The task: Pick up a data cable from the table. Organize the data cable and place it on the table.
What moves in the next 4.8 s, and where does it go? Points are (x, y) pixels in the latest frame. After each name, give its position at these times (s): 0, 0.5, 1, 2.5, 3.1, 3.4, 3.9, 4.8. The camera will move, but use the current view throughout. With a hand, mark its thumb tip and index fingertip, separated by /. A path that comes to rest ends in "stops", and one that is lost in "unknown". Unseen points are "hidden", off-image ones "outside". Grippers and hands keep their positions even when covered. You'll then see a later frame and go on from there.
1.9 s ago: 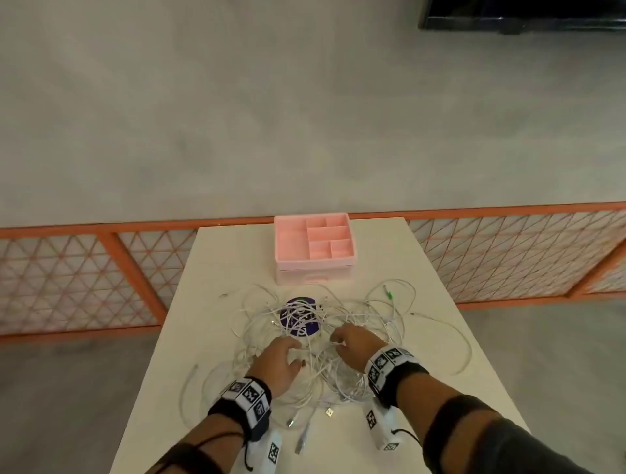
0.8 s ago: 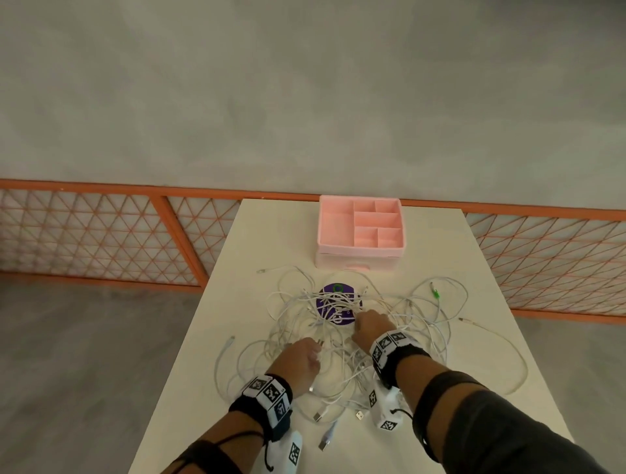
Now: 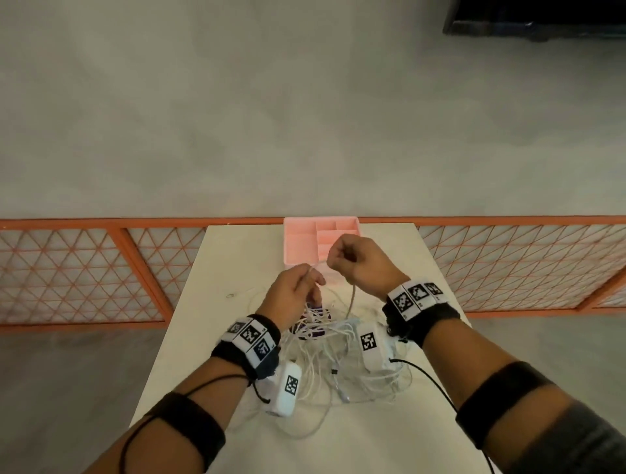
bunch of white data cables: (323, 342) (324, 355) (340, 332) (350, 337) (355, 347) (355, 348) (344, 353) (338, 346)
left hand: (312, 272)/(323, 281) (274, 153)/(290, 172) (338, 247)/(348, 256) (347, 259)/(356, 270) (299, 296)/(310, 314) (302, 314)/(315, 323) (327, 318)/(331, 329) (284, 270)/(297, 277)
right hand: (332, 262)/(332, 262) (362, 348)/(373, 356) (350, 226)/(350, 233) (345, 252)/(344, 265) (483, 247)/(474, 262) (582, 306)/(617, 302) (339, 317)/(343, 329) (335, 314)/(328, 320)

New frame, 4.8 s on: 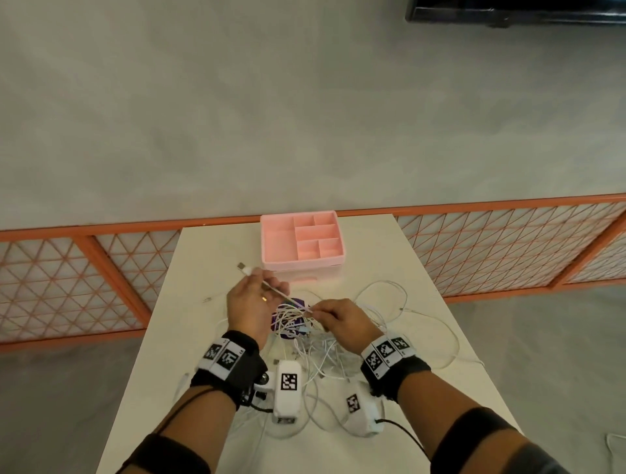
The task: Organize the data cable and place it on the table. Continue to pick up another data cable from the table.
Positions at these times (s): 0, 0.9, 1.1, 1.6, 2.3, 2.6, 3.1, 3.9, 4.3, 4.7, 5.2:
bunch of white data cables: (318, 344) (323, 347) (323, 347) (312, 344) (306, 344) (302, 348) (303, 355) (307, 339) stops
left hand: (258, 271)/(273, 277) (258, 316)/(269, 328) (261, 325)/(271, 336) (255, 337)/(263, 349) (267, 321)/(277, 332) (274, 309)/(284, 321) (271, 292)/(286, 295) (252, 264)/(257, 289) (296, 290)/(303, 299) (295, 296)/(294, 297) (288, 316)/(287, 318)
right hand: (314, 312)/(307, 318) (465, 346)/(467, 346) (388, 347)/(381, 352) (327, 394)/(331, 402) (320, 368)/(327, 358) (313, 311)/(320, 317) (291, 312)/(297, 315) (328, 325)/(334, 328) (309, 289)/(301, 290) (300, 295)/(307, 296) (315, 242)/(313, 247)

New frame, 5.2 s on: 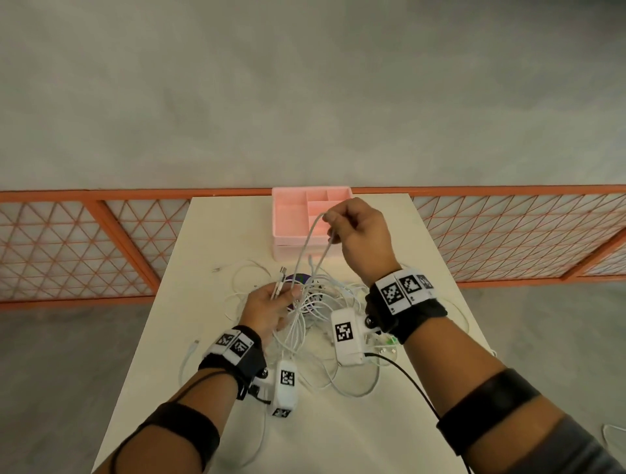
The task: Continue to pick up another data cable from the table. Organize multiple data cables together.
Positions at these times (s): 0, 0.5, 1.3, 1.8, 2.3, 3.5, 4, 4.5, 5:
bunch of white data cables: (315, 311) (319, 313) (322, 316) (319, 312) (326, 320) (322, 319) (334, 316) (323, 319) (325, 323)
left hand: (298, 290)/(298, 292) (302, 270)/(302, 275) (300, 290)/(297, 290) (306, 247)/(303, 249) (306, 282)/(306, 285) (269, 273)/(273, 284) (294, 225)/(304, 252) (238, 244)/(254, 259) (274, 292)/(277, 303)
right hand: (332, 215)/(330, 220) (356, 281)/(348, 248) (373, 180)/(362, 186) (330, 243)/(333, 200) (336, 199)/(332, 206) (464, 209)/(466, 207) (321, 274)/(321, 262) (372, 320)/(380, 331) (445, 339)/(447, 327)

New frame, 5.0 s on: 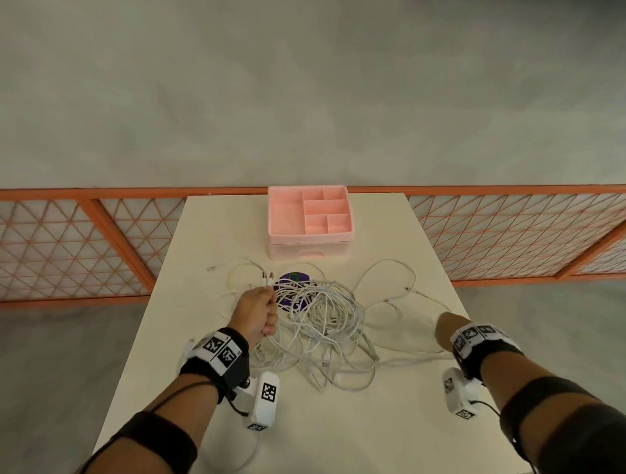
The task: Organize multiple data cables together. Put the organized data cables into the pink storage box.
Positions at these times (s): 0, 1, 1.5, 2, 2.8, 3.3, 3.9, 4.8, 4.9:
bunch of white data cables: (321, 321) (307, 328) (304, 314) (306, 310) (312, 316) (315, 324) (319, 319) stops
left hand: (269, 290)/(273, 301) (266, 268)/(283, 271) (258, 262)/(272, 264) (262, 243)/(273, 247) (291, 269)/(301, 272) (300, 272)/(299, 282) (287, 276)/(288, 280) (253, 265)/(267, 279) (255, 260)/(266, 276)
right hand: (440, 336)/(441, 325) (294, 291)/(292, 290) (315, 316)/(318, 321) (332, 319)/(313, 320) (334, 220)/(337, 203) (313, 284)/(317, 245) (394, 205)/(377, 202) (483, 239)/(477, 247) (497, 281)/(489, 292)

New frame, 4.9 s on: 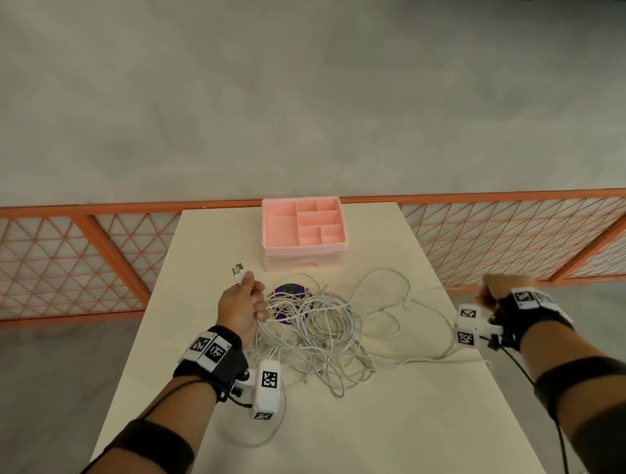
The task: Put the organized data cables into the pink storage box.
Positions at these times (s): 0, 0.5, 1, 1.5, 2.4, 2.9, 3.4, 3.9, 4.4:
bunch of white data cables: (315, 327) (321, 331) (306, 321) (317, 326) (287, 340) (291, 332) (308, 330) (307, 332) (298, 311)
left hand: (249, 274)/(259, 289) (251, 266)/(261, 283) (231, 227)/(245, 242) (225, 250)/(230, 268) (243, 315)/(242, 337) (242, 311)/(243, 330) (268, 345)/(265, 347) (279, 363)/(271, 353) (267, 318)/(258, 324)
right hand: (487, 288)/(480, 299) (473, 307)/(473, 312) (305, 312)/(319, 331) (465, 333)/(474, 349) (296, 316)/(294, 320) (327, 335)/(315, 337) (352, 328)/(353, 324) (325, 315)/(328, 309) (285, 333)/(276, 337)

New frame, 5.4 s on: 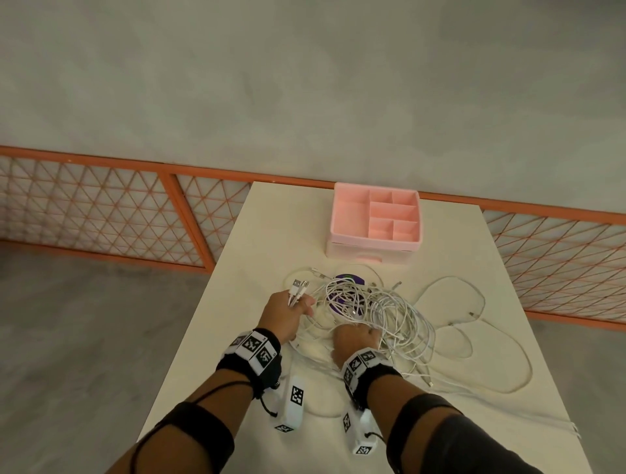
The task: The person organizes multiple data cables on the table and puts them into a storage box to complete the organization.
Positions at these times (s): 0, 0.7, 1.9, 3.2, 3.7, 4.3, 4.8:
bunch of white data cables: (367, 315) (390, 340) (407, 346) (361, 346) (368, 324) (386, 337) (385, 336)
left hand: (307, 298)/(311, 303) (347, 290)/(350, 305) (387, 253)/(408, 255) (346, 274)/(357, 294) (291, 251)/(304, 265) (311, 255)/(315, 274) (340, 277)/(347, 283)
right hand: (339, 349)/(344, 338) (594, 116)/(573, 124) (497, 125)/(472, 124) (360, 281)/(360, 288) (383, 311)/(376, 311) outside (529, 360)/(536, 353)

